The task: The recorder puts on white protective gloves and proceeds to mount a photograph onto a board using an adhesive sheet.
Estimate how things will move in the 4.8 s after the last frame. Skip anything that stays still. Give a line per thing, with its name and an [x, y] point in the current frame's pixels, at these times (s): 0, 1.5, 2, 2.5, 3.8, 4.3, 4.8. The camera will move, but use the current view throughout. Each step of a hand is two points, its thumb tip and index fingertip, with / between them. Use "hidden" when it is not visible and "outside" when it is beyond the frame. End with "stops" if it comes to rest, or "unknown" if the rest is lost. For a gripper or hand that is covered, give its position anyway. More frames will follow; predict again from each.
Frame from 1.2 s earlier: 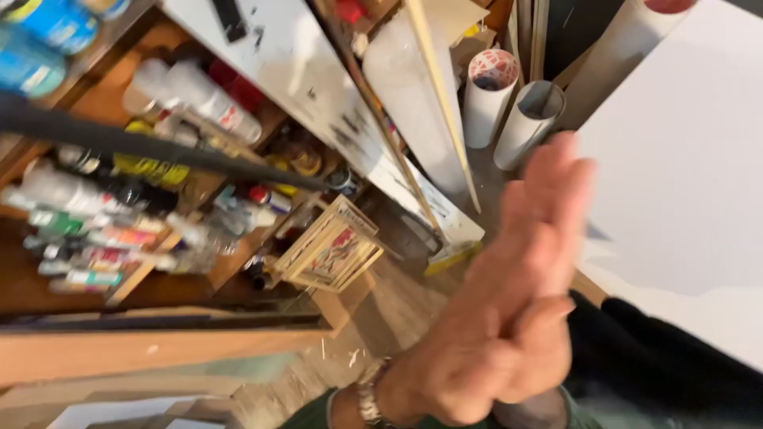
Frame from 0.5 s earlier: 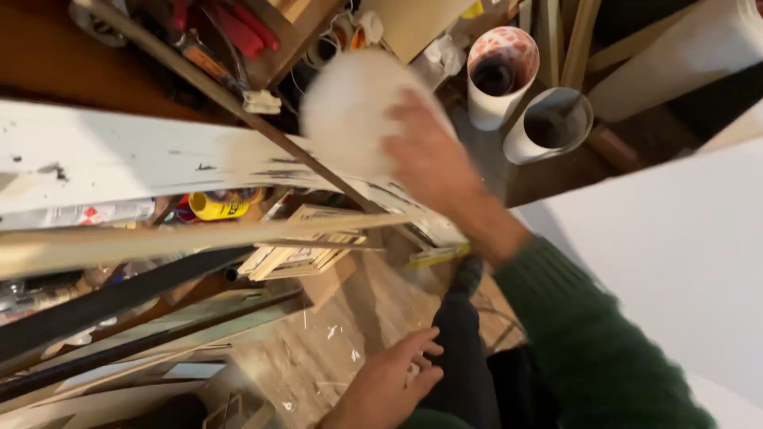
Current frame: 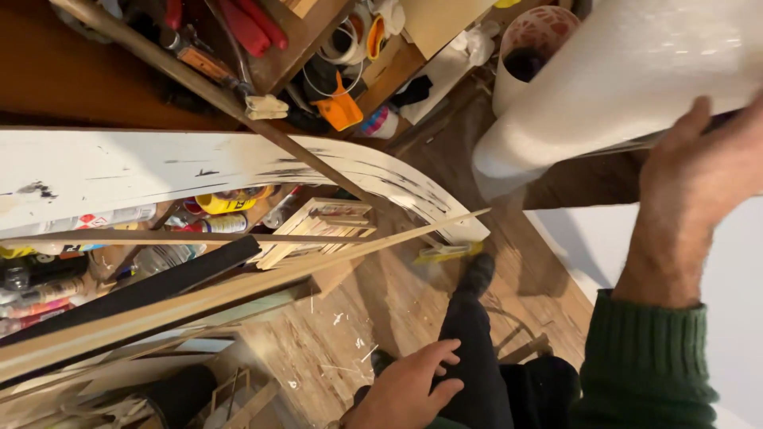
white foam wrap roll: [626, 77] [600, 118] [600, 118] [600, 118] hidden hidden hidden
white latex glove: hidden [383, 17] [408, 25] [496, 236] outside outside outside
right hand: [686, 128]/[727, 84] [363, 44]/[366, 36] [410, 5]/[417, 15] [496, 215]/[480, 212] outside outside outside

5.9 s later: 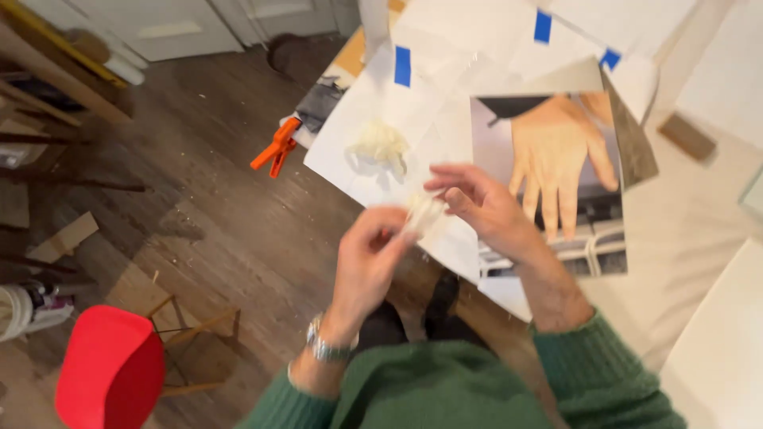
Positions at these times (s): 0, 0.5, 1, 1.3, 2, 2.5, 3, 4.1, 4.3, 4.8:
white latex glove: [422, 214] [431, 84] [450, 127] [468, 133] [472, 173] [512, 191] [509, 216] [493, 254] [552, 248] [482, 235]
left hand: [409, 238]/[405, 233] [425, 66]/[424, 79] [458, 89]/[455, 80] [468, 120]/[469, 116] [495, 125]/[485, 120] [474, 162]/[463, 158] [498, 221]/[493, 217] [423, 234]/[416, 233] [382, 187]/[383, 199] [475, 267]/[467, 251]
right hand: [447, 193]/[438, 170] [458, 98]/[448, 87] [493, 94]/[490, 106] [517, 91]/[505, 97] [510, 159]/[493, 161] [532, 193]/[517, 173] [509, 230]/[499, 198] [514, 272]/[522, 253] [525, 265]/[549, 238] [475, 270]/[492, 251]

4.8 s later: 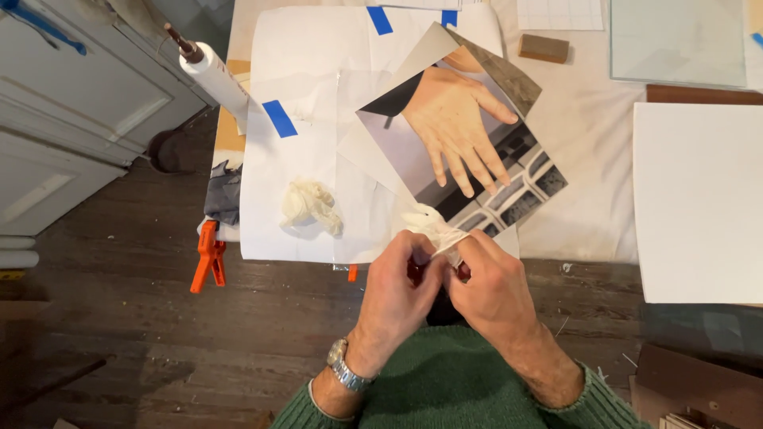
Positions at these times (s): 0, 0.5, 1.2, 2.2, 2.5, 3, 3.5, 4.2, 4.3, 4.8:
white latex glove: [432, 230] [396, 305] [359, 347] [457, 341] [489, 342] [543, 337] [609, 299] [628, 329] [620, 322] [566, 282]
left hand: [442, 262]/[428, 253] [398, 330]/[387, 322] [358, 366]/[368, 363] [456, 338]/[443, 327] [469, 328]/[484, 310] [511, 308]/[561, 294] [575, 256]/[624, 248] [659, 359]/[726, 311] [639, 349]/[717, 326] [603, 259]/[574, 221]
right hand: [444, 264]/[447, 239] [406, 325]/[411, 291] [381, 393]/[390, 390] [488, 399]/[502, 401] [506, 408]/[523, 410] [548, 391]/[562, 397] [596, 378]/[612, 388] [647, 330]/[629, 343] [659, 328]/[645, 344] [597, 358]/[615, 329]

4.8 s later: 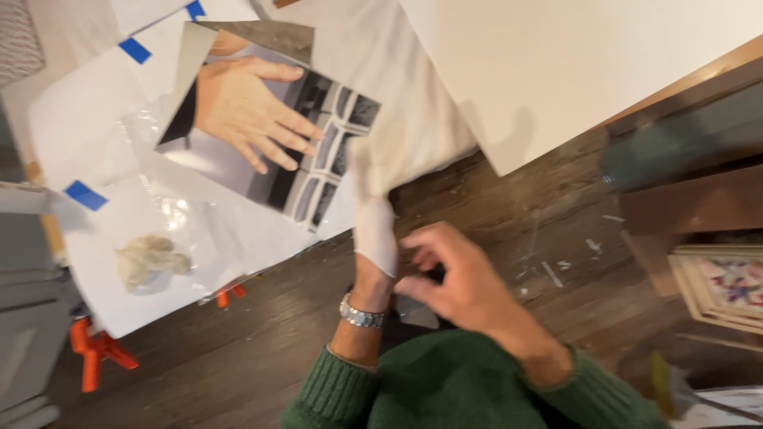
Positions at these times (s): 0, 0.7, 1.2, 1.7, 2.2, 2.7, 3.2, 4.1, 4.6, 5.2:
white latex glove: [373, 214] [400, 212] [385, 212] [375, 205] [211, 352] outside [106, 348] [255, 323] [376, 312] [496, 356]
white latex glove: [150, 261] [150, 261] [150, 261] [150, 261] [150, 261] [128, 270] [168, 289] [329, 282] [432, 288] [513, 274]
left hand: [384, 177]/[360, 151] [403, 175]/[371, 143] [355, 165]/[335, 160] [342, 187]/[343, 170] [149, 356]/[160, 316] [107, 417]/[120, 383] [117, 313]/[113, 275] [297, 287]/[303, 279] [412, 282]/[417, 262] [535, 318]/[521, 314]
right hand: [403, 278]/[411, 241] [441, 267]/[442, 258] [429, 268]/[444, 262] [356, 263]/[370, 265] [263, 364]/[262, 356] [125, 275]/[110, 271] [163, 242]/[141, 249] [349, 254]/[355, 229] [450, 292]/[450, 286] [531, 269]/[514, 269]

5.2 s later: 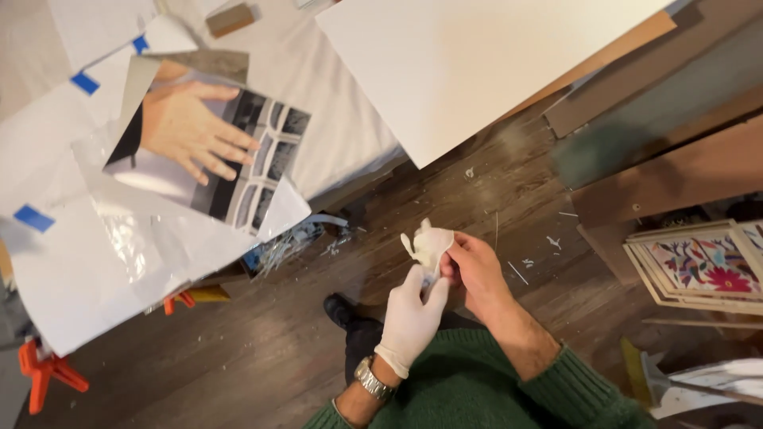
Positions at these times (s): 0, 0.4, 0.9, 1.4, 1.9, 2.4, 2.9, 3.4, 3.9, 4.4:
white latex glove: [411, 319] [405, 316] [373, 335] [318, 287] [280, 246] [221, 228] [268, 230] [288, 239] [291, 243] [300, 220]
white latex glove: [430, 247] [423, 260] [426, 275] [373, 229] [352, 249] [326, 265] [307, 173] [384, 201] [412, 236] [408, 177]
left hand: [443, 279]/[433, 279] [439, 279]/[436, 285] [419, 322]/[411, 324] [373, 294]/[360, 266] [315, 216]/[339, 219] [241, 174]/[253, 177] [309, 185]/[312, 176] [323, 198]/[343, 201] [339, 229]/[315, 165] [351, 211]/[357, 215]
right hand: [442, 238]/[430, 242] [417, 295]/[409, 260] [403, 262]/[405, 257] [354, 224]/[341, 197] [328, 251]/[328, 222] [348, 289]/[331, 263] [402, 293]/[390, 274] [453, 192]/[415, 181] [382, 210]/[376, 200] [417, 113]/[426, 108]

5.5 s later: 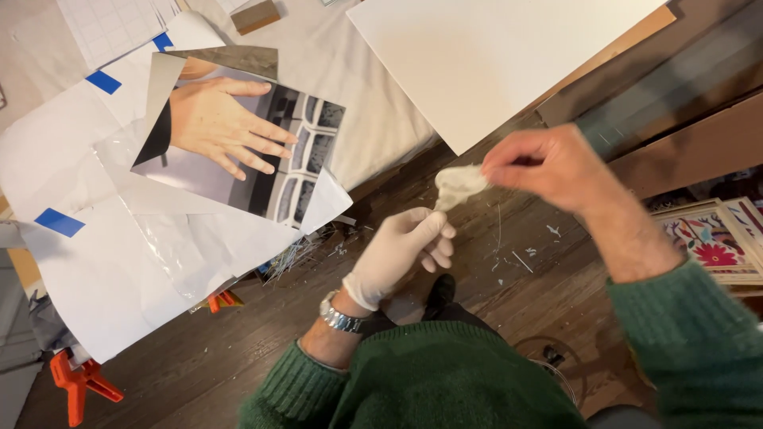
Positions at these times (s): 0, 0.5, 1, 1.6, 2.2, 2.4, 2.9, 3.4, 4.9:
white latex glove: [399, 253] [399, 267] [415, 292] [400, 287] [429, 297] [438, 292] [456, 272] [466, 252] [453, 252]
white latex glove: [459, 185] [418, 225] [436, 246] [438, 269] [445, 249] [448, 237] [486, 233] [500, 234] [459, 188]
left hand: [439, 216]/[447, 236] [437, 232]/[440, 250] [451, 264]/[449, 267] [428, 268]/[435, 269] [460, 272]/[454, 282] [469, 266]/[465, 273] [475, 243]/[479, 252] [492, 230]/[487, 228] [488, 238]/[505, 227]
right hand: [492, 178]/[486, 170] [451, 255]/[446, 244] [462, 280]/[455, 274] [448, 276]/[450, 273] [441, 255]/[442, 256] [456, 233]/[454, 245] [478, 243]/[475, 239] [493, 263]/[499, 253] [481, 187]/[446, 156]

